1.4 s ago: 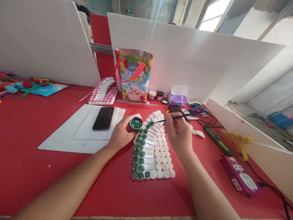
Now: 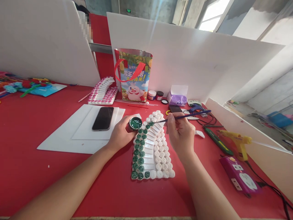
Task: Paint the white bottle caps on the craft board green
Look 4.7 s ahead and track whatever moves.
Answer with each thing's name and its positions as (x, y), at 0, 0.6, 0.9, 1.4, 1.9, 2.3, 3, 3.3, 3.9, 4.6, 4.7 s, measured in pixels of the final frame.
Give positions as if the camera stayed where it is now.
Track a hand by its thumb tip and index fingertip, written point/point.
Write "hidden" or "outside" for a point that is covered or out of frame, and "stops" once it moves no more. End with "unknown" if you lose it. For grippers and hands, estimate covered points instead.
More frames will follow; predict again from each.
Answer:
blue paintbrush: (180, 117) (177, 118) (178, 117) (164, 126) (169, 125) (180, 118) (178, 119) (178, 119) (179, 118) (182, 118) (184, 118)
right hand: (170, 115)/(169, 121) (166, 116)/(165, 121) (168, 116)/(166, 120) (152, 124)/(149, 129) (157, 121)/(154, 125) (170, 116)/(166, 121) (167, 117)/(164, 123) (168, 117)/(165, 122) (168, 116)/(165, 121) (172, 115)/(169, 120) (173, 115)/(170, 119)

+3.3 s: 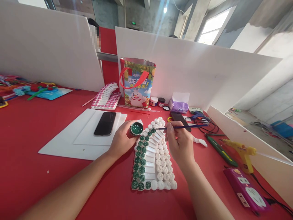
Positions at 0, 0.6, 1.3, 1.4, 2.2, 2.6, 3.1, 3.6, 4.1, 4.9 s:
small jar of green paint: (136, 129) (136, 129) (135, 128) (135, 128) (136, 128) (136, 128) (134, 127) (135, 128) (135, 127) (131, 126)
blue paintbrush: (180, 127) (181, 127) (184, 126) (186, 127) (185, 126) (182, 126) stops
left hand: (139, 132)/(138, 122) (140, 133)/(138, 123) (138, 132)/(137, 121) (139, 132)/(137, 122) (140, 133)/(137, 122) (140, 133)/(137, 123) (138, 131)/(136, 120) (136, 130)/(137, 119) (141, 133)/(136, 123) (139, 130)/(129, 123)
right hand: (170, 125)/(167, 130) (170, 124)/(167, 129) (174, 123)/(171, 128) (175, 123)/(172, 127) (175, 124)/(171, 129) stops

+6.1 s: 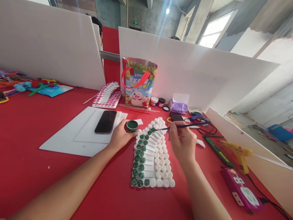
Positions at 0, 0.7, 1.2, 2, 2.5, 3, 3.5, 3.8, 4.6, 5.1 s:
blue paintbrush: (182, 126) (181, 126) (185, 126) (198, 191) (198, 187) (198, 184) (191, 188) (204, 189) (201, 191) (195, 151)
craft board with white and green bottle caps: (152, 156) (152, 156) (152, 156) (152, 156) (152, 156) (152, 156) (155, 162) (167, 160) (167, 157) (157, 154)
left hand: (138, 132)/(131, 124) (138, 132)/(132, 124) (137, 132)/(132, 124) (121, 119)/(117, 115) unknown
right hand: (173, 124)/(171, 130) (173, 125)/(171, 130) (176, 123)/(172, 128) (192, 176)/(186, 174) unknown

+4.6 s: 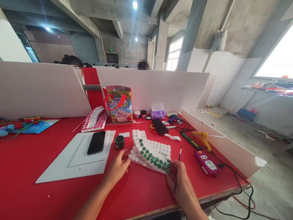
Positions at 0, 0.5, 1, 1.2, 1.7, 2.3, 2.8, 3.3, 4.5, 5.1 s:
small jar of green paint: (119, 142) (119, 142) (119, 142) (119, 142) (119, 142) (119, 142) (119, 142) (120, 141) (106, 136) (125, 146)
blue paintbrush: (177, 170) (171, 143) (164, 164) (162, 157) (158, 153) (166, 127) (164, 130) (153, 134) (139, 143) (153, 135)
craft board with white and green bottle caps: (150, 153) (143, 155) (143, 153) (141, 148) (139, 146) (139, 141) (140, 140) (139, 141) (131, 138) (130, 132)
left hand: (130, 157)/(129, 151) (139, 186)/(139, 184) (125, 167)/(122, 159) (129, 164)/(127, 155) unknown
right hand: (168, 172)/(169, 163) (166, 150)/(165, 143) (155, 170)/(158, 162) (155, 162)/(155, 156) (155, 156)/(153, 153) (162, 127)/(159, 127) (161, 124)/(158, 125) (141, 145)/(148, 136) (134, 145)/(133, 146) (148, 134)/(146, 134)

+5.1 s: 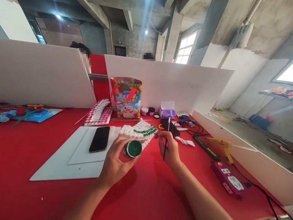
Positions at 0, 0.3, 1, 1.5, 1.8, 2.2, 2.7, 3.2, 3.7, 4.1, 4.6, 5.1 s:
small jar of green paint: (133, 149) (139, 154) stops
blue paintbrush: (167, 139) (171, 138) (176, 135) (165, 140) (161, 141) (160, 141) (162, 140) (170, 128) (165, 130) (164, 132) (163, 132) (160, 134)
left hand: (135, 152)/(135, 140) (140, 156)/(141, 146) (139, 156)/(139, 146) (139, 157)/(140, 147) (140, 157)/(140, 147) (140, 157)/(140, 147) (140, 158)/(140, 148) (141, 158)/(139, 147) (141, 157)/(139, 148) (142, 159)/(140, 151) (141, 160)/(139, 150) (142, 159)/(140, 149)
right hand: (161, 138)/(159, 137) (167, 132)/(164, 132) (168, 131)/(169, 136) (158, 140)/(158, 146) (155, 143)/(155, 148) (153, 142)/(154, 146) (155, 141)/(155, 147) (161, 124)/(161, 131) (158, 128)/(157, 132) (155, 130)/(154, 133) (155, 130)/(154, 133) (152, 133)/(152, 136)

